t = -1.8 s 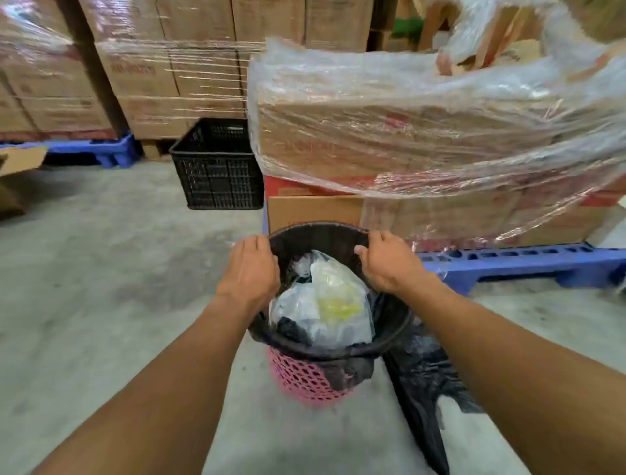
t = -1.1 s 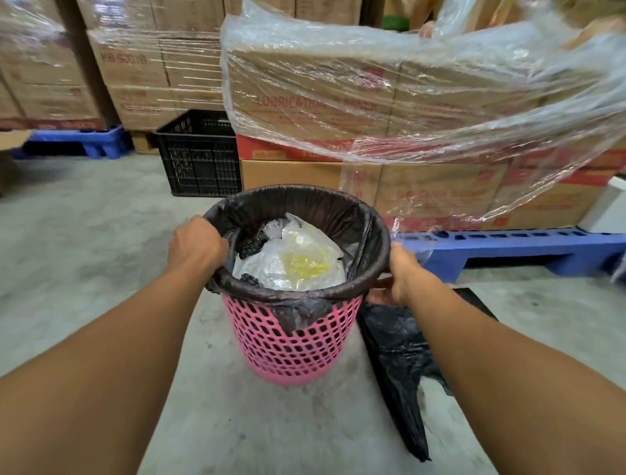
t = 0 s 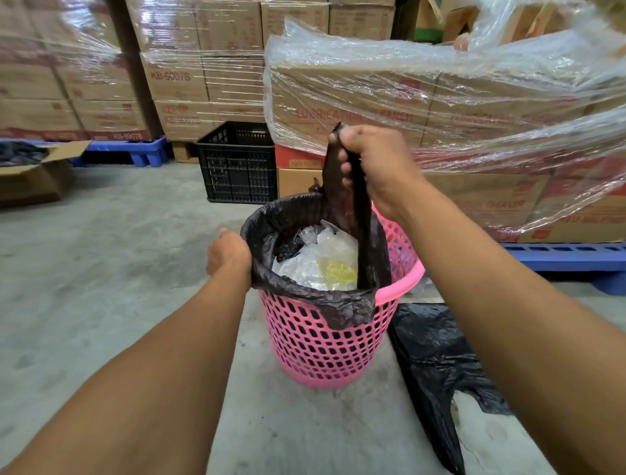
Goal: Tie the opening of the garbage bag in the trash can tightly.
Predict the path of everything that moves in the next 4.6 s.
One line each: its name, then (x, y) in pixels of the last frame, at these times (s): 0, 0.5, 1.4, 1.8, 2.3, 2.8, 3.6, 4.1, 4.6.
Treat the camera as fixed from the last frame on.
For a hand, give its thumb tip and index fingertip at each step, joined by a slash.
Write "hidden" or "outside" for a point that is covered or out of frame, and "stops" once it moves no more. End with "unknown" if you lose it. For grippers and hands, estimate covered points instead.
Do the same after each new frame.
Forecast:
filled black garbage bag: (318, 253) (315, 240) (325, 253) (322, 257) (324, 258) (314, 268) (317, 258) (318, 259) (320, 266)
left hand: (227, 236)/(238, 245) (236, 182)/(235, 188) (349, 212)/(342, 183) (332, 201)/(334, 201) (309, 206)/(317, 221) (291, 203)/(288, 207) (286, 205)/(294, 212) (273, 217)/(273, 231) (271, 210)/(279, 216)
right hand: (340, 137)/(329, 142) (355, 156)/(346, 153) (298, 159)/(303, 159) (336, 181)/(320, 176) (354, 168)/(347, 154) (307, 248)/(308, 244) (305, 219)/(307, 214) (371, 219)/(368, 217) (346, 247)/(344, 243)

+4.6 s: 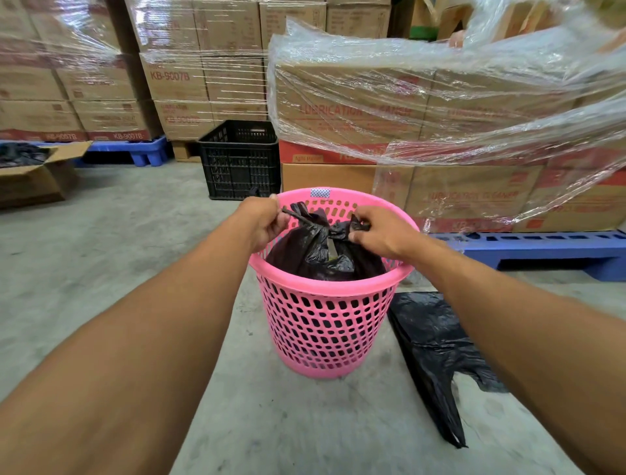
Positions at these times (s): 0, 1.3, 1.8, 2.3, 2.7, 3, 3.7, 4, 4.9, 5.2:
filled black garbage bag: (325, 253) (331, 262) (331, 263) (333, 263) (332, 262) (327, 264) stops
left hand: (277, 201)/(286, 205) (325, 228)/(331, 222) (329, 231)/(329, 236) (320, 231)/(324, 238) (320, 234)/(321, 232) (315, 231)/(321, 230) (311, 226)/(309, 225) (322, 230)/(319, 233) (314, 236)/(313, 234) (313, 237)/(313, 238)
right hand: (350, 234)/(347, 230) (350, 200)/(350, 201) (344, 228)/(340, 220) (352, 197)/(351, 191) (357, 195)/(360, 183) (337, 244)/(336, 238) (316, 253)/(323, 245) (327, 239)/(333, 240) (330, 243)/(330, 235) (317, 255)/(328, 242)

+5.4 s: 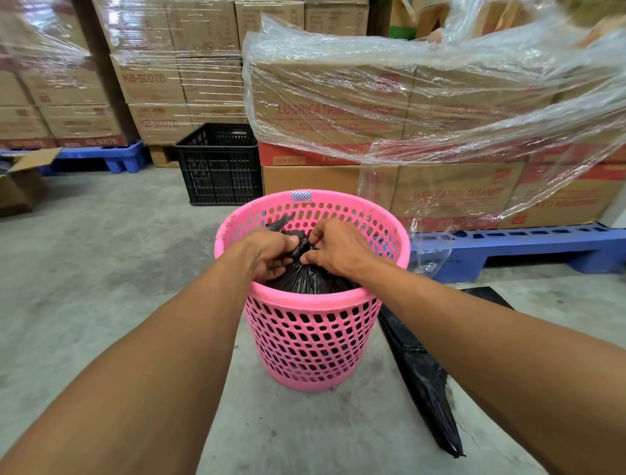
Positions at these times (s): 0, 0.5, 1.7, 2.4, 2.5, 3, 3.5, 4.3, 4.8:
filled black garbage bag: (307, 274) (305, 274) (294, 267) (291, 268) (289, 267) (306, 270) stops
left hand: (296, 244)/(296, 245) (298, 246)/(298, 242) (280, 211)/(266, 216) (284, 204)/(271, 200) (279, 205)/(275, 196) (303, 202)/(290, 204) (279, 211)/(274, 212) (256, 211)/(249, 209) (225, 245)/(215, 231)
right hand: (301, 261)/(312, 247) (301, 251)/(305, 241) (326, 273)/(329, 273) (326, 275)/(328, 275) (324, 274)/(325, 277) (296, 231)/(299, 224) (324, 224)/(321, 219) (296, 187)/(305, 198) (325, 223)/(327, 228)

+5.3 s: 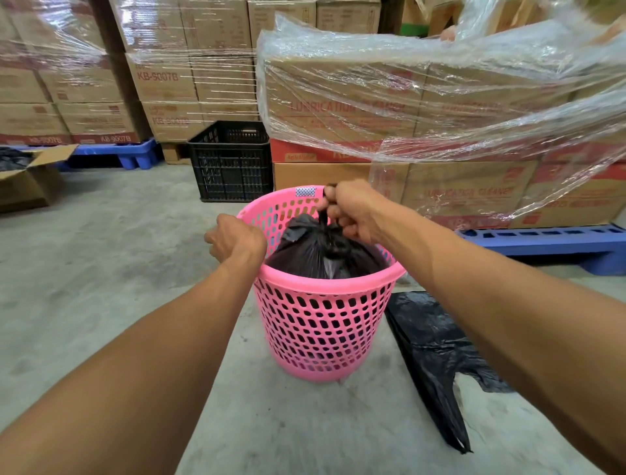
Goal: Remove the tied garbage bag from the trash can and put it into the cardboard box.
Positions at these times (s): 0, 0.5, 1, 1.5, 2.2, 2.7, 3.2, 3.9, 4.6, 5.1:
filled black garbage bag: (324, 255) (324, 219) outside hidden hidden outside outside outside outside outside
left hand: (240, 231)/(233, 226) (235, 216)/(241, 220) outside unknown
right hand: (329, 191)/(319, 205) (318, 88)/(301, 104) outside unknown

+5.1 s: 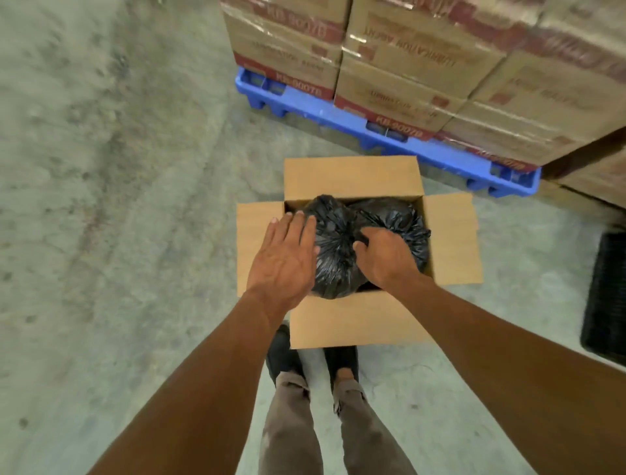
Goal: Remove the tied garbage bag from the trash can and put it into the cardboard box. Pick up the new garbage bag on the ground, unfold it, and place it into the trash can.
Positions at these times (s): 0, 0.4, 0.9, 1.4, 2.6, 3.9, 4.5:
left hand: (315, 243)/(309, 212) (618, 125)/(579, 23) unknown
right hand: (357, 240)/(364, 230) outside unknown

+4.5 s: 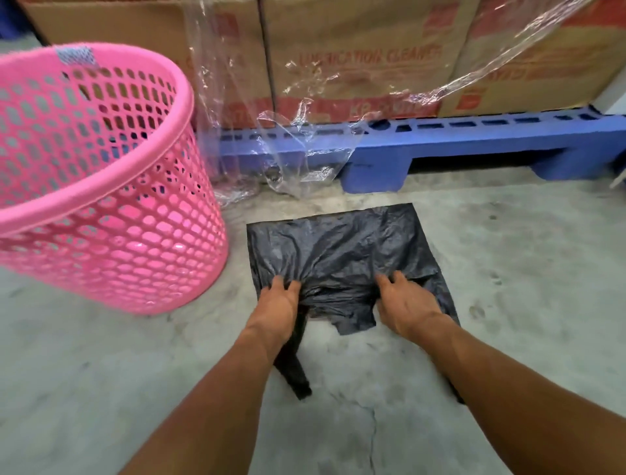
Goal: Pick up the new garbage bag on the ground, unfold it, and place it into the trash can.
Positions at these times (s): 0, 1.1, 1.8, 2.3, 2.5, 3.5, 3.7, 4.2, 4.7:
empty black garbage bag: (340, 264) outside outside (52, 182) (72, 197) (3, 133) (16, 127) (16, 116) (52, 137)
left hand: (286, 311)/(293, 280) outside outside outside outside outside outside outside outside
right hand: (380, 299)/(381, 275) outside outside (46, 136)/(81, 145) outside/(32, 75) outside outside (108, 5)/outside (95, 36)/outside

